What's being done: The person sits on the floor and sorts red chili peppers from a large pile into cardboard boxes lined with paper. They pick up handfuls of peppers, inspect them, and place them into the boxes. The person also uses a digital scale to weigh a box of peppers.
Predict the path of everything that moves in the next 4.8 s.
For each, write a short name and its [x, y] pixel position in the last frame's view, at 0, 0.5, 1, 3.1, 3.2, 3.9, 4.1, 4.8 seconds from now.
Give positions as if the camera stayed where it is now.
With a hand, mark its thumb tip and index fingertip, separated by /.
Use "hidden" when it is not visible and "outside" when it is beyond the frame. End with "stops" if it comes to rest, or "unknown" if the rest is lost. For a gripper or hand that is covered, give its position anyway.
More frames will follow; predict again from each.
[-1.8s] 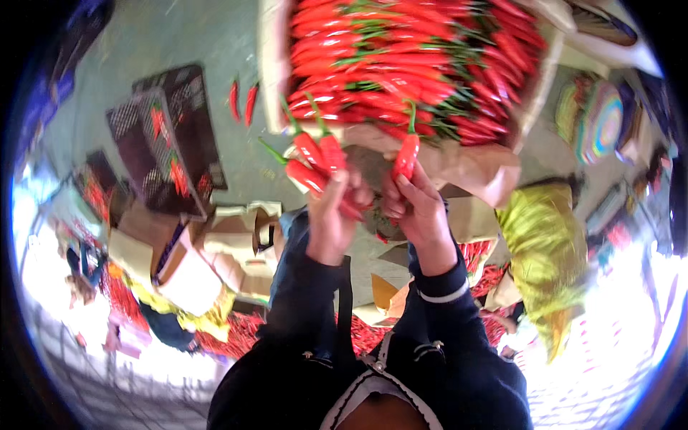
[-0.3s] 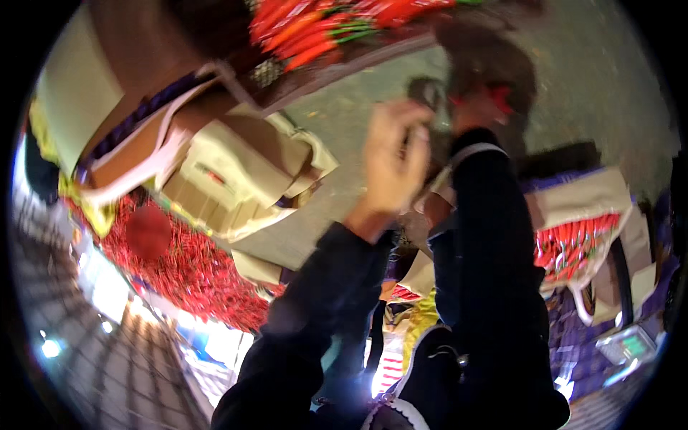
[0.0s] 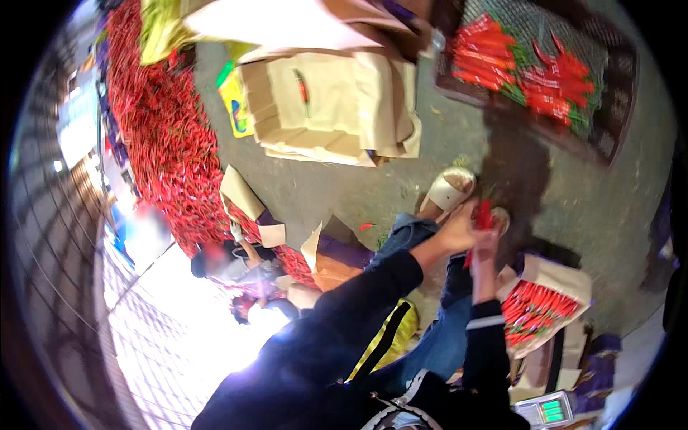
small bunch of red chili peppers: [483, 224] [308, 280] [96, 82] hidden hidden hidden hidden hidden
purple paper-lined crate full of chilies: [537, 307] [537, 307] [537, 307] [608, 295] [617, 297] [644, 341] [635, 350] [625, 289]
left hand: [486, 227]/[476, 199] [319, 261]/[329, 256] [118, 100]/[126, 89] unknown
right hand: [479, 223]/[483, 219] [341, 297]/[349, 273] [426, 329]/[430, 323] [560, 364]/[561, 355] [572, 366]/[572, 356] [637, 359]/[635, 352] [613, 371]/[612, 368] [597, 336]/[595, 331]

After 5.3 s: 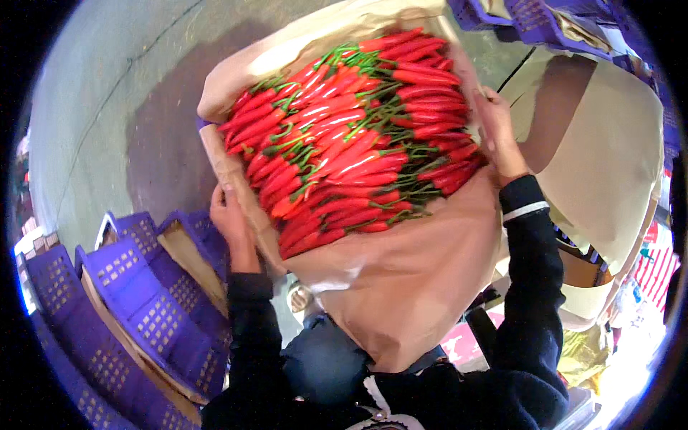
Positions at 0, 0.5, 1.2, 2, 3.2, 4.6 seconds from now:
purple paper-lined crate full of chilies: [349, 140] [338, 142] [346, 134] [328, 159] [303, 146] [358, 156]
left hand: [231, 186]/[229, 179] [250, 221]/[261, 215] [218, 228]/[231, 228] [317, 196]/[305, 178] [357, 181]/[365, 155] [341, 123]/[356, 79]
right hand: [474, 92]/[471, 88] [500, 155]/[488, 154] [546, 148]/[537, 128] [411, 158]/[412, 118] [414, 178]/[440, 134] [351, 111]/[362, 74]

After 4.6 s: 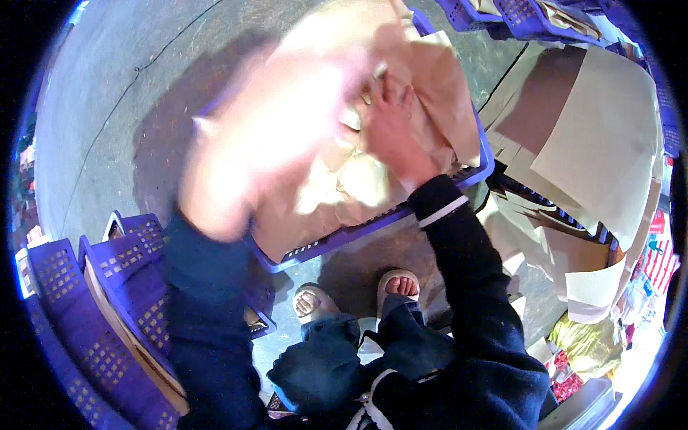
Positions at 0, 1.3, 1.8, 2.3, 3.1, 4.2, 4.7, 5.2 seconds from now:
purple paper-lined crate full of chilies: [349, 145] [331, 146] [344, 167] [356, 160] [343, 216] stops
digital platform scale: hidden hidden hidden [574, 407] [550, 411] [520, 427] [520, 423] outside
left hand: [332, 116]/[345, 77] [259, 189]/[218, 181] [267, 234]/[227, 226] [264, 228]/[224, 218] [618, 340]/[602, 331] [568, 408]/[563, 395] [560, 418]/[545, 399] [566, 399]/[556, 396]
right hand: [344, 115]/[353, 79] [442, 73]/[458, 78] [448, 100]/[462, 102] [430, 119]/[444, 108] outside/[498, 410] outside/[485, 428] outside outside/[488, 427]

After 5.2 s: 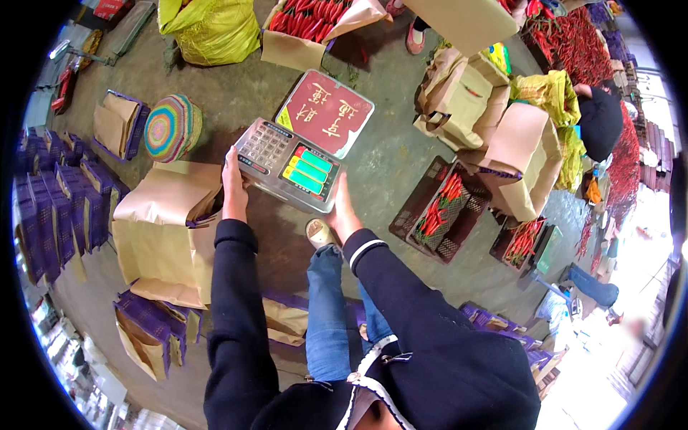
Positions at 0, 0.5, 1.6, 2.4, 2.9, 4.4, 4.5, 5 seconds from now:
digital platform scale: [300, 148] [291, 157] [353, 144] [353, 144] hidden hidden hidden hidden
paper-lined crate with a single chili: [467, 99] [467, 99] [467, 99] [467, 99] [469, 102] [563, 31] [564, 19] outside
left hand: [233, 149]/[244, 153] [218, 167]/[233, 168] [341, 273]/[338, 269] [493, 159]/[498, 154] [441, 101]/[433, 89] [544, 16]/[538, 10] [546, 6]/[540, 1] outside
right hand: [344, 174]/[324, 175] [337, 189]/[318, 186] [487, 240]/[486, 240] [492, 203]/[489, 196] [490, 123]/[494, 127] [588, 72]/[588, 77] [592, 59]/[592, 64] [543, 1]/[543, 4]

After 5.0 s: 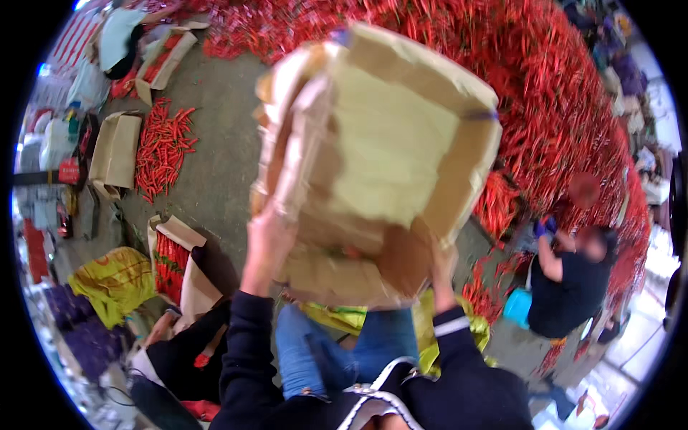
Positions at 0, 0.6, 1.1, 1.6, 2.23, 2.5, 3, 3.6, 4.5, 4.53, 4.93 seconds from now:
paper-lined crate with a single chili: [382, 167] [298, 175] [310, 187] [302, 181] [329, 175] [320, 180] [307, 182] [313, 191] [297, 184] [299, 182] [314, 183]
left hand: [290, 218]/[283, 195] [241, 183]/[239, 172] [255, 188]/[252, 177] [287, 275]/[281, 271] [362, 245]/[356, 244] [367, 233]/[360, 235] [295, 239]/[289, 247] [281, 250]/[281, 248] [276, 265]/[278, 263] [277, 264]/[279, 261] [281, 252]/[279, 254]
right hand: [431, 235]/[435, 233] [337, 208]/[337, 211] [366, 196]/[366, 195] [399, 185]/[399, 186] [369, 165]/[371, 157] [365, 161]/[368, 152] [362, 151]/[367, 146] [352, 147]/[354, 147] [343, 160]/[337, 162] [344, 156]/[339, 159] [348, 156]/[350, 147]

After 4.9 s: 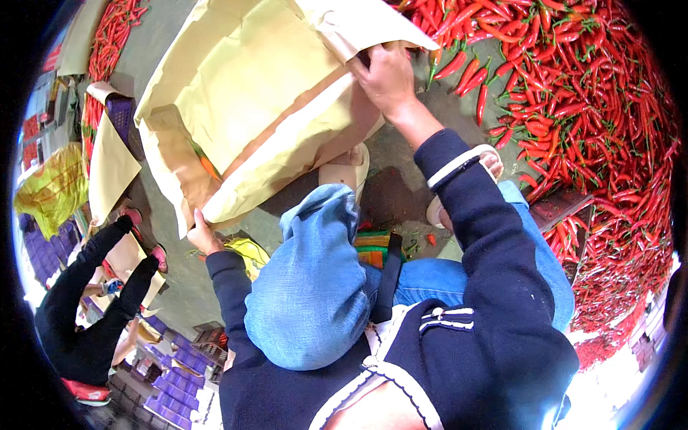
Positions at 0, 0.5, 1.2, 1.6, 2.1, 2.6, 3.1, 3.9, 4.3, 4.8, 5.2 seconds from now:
paper-lined crate with a single chili: [263, 102] [265, 95] [240, 96] [269, 44] outside [224, 72] [260, 150] [275, 109] stops
empty paper-lined crate: hidden hidden [336, 152] [230, 179] [228, 141] [225, 264] [225, 285] hidden hidden hidden hidden
left hand: [197, 210]/[196, 210] [199, 204]/[189, 200] [168, 240]/[170, 224] [268, 177]/[251, 164] [246, 196]/[239, 186] [260, 312]/[259, 310] [265, 304]/[266, 308] [446, 66]/[436, 58] [469, 81]/[449, 59] [463, 78]/[448, 61] [469, 85]/[465, 77]
right hand: [347, 60]/[362, 40] [314, 37]/[318, 19] [343, 1]/outside outside outside [359, 27]/[357, 19] [334, 83]/[336, 71] [470, 79]/[478, 84] [466, 81]/[459, 77] [458, 84]/[451, 75] [476, 119]/[475, 105]

